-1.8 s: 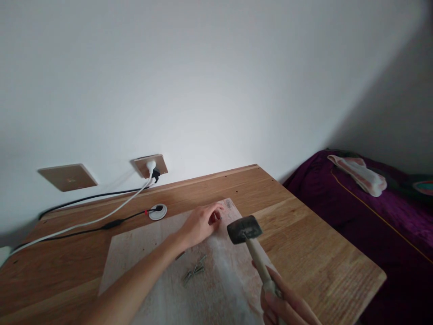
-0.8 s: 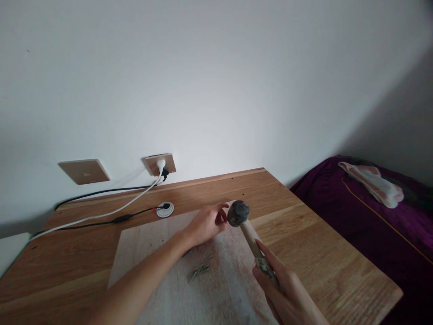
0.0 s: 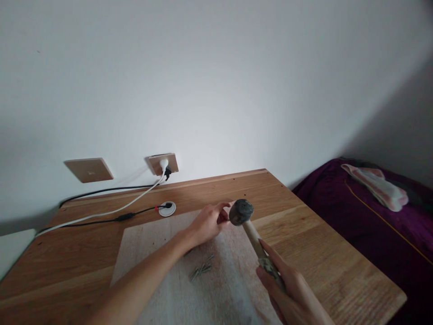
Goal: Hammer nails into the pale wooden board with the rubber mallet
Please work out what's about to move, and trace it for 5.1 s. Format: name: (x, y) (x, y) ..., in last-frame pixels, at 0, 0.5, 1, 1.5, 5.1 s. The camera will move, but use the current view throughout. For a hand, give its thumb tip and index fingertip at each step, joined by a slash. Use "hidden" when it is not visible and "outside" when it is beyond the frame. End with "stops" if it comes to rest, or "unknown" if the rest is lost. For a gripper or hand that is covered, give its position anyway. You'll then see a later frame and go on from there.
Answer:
left hand: (225, 223)/(234, 209) (225, 222)/(234, 211) (225, 222)/(234, 211) (224, 223)/(233, 208) (214, 225)/(220, 213)
right hand: (258, 260)/(255, 242) (256, 262)/(255, 243) (256, 260)/(255, 241) (252, 263)/(253, 242) (258, 275)/(252, 251)

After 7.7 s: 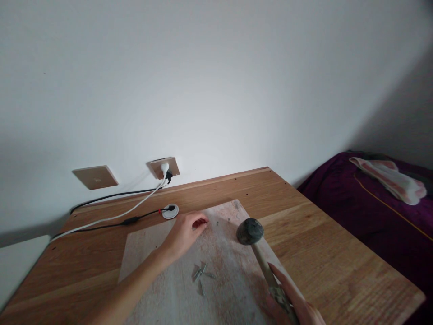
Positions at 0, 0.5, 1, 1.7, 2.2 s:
rubber mallet with wooden handle: hidden hidden (246, 254) (229, 246) (228, 247)
left hand: (206, 226)/(209, 227) (206, 228)/(208, 230) (205, 229)/(209, 216) (205, 230)/(209, 211) (204, 230)/(208, 208)

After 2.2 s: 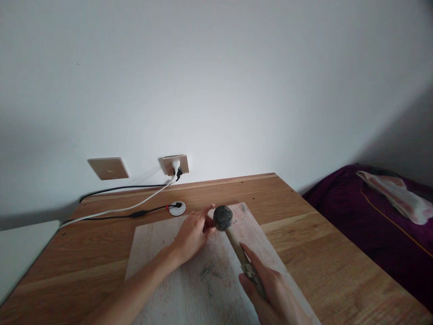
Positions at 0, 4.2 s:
rubber mallet with wooden handle: (237, 247) (242, 255)
left hand: (211, 229)/(217, 207) (200, 230)/(207, 219)
right hand: (243, 269)/(237, 247) (248, 281)/(241, 255)

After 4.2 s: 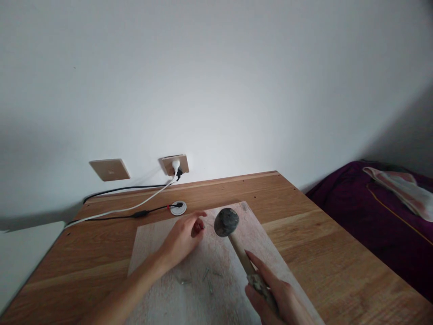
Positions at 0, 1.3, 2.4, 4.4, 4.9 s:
rubber mallet with wooden handle: (242, 255) (227, 250) (226, 250) hidden hidden
left hand: (201, 229)/(208, 219) (199, 232)/(206, 221) (200, 230)/(206, 219) (192, 231)/(194, 233) (193, 232)/(194, 234)
right hand: (249, 280)/(242, 254) (234, 277)/(229, 251) (231, 276)/(226, 249) unknown

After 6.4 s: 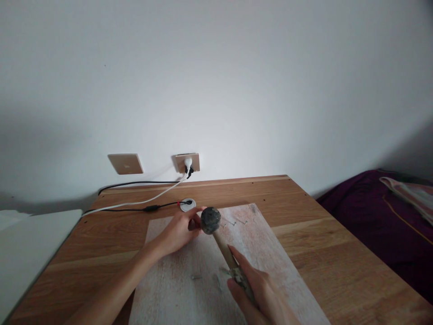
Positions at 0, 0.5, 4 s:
thin steel nail: (196, 277) (196, 277) (196, 225)
left hand: (199, 231)/(209, 213) (199, 230)/(209, 213) (190, 233)/(197, 224)

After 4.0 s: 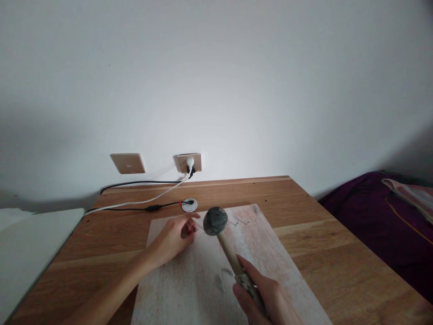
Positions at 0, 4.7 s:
rubber mallet with wooden handle: (231, 255) (223, 259)
thin steel nail: (227, 272) (190, 226)
left hand: (192, 233)/(199, 224) (183, 235)/(190, 223)
right hand: (235, 279)/(231, 259) (223, 281)/(219, 260)

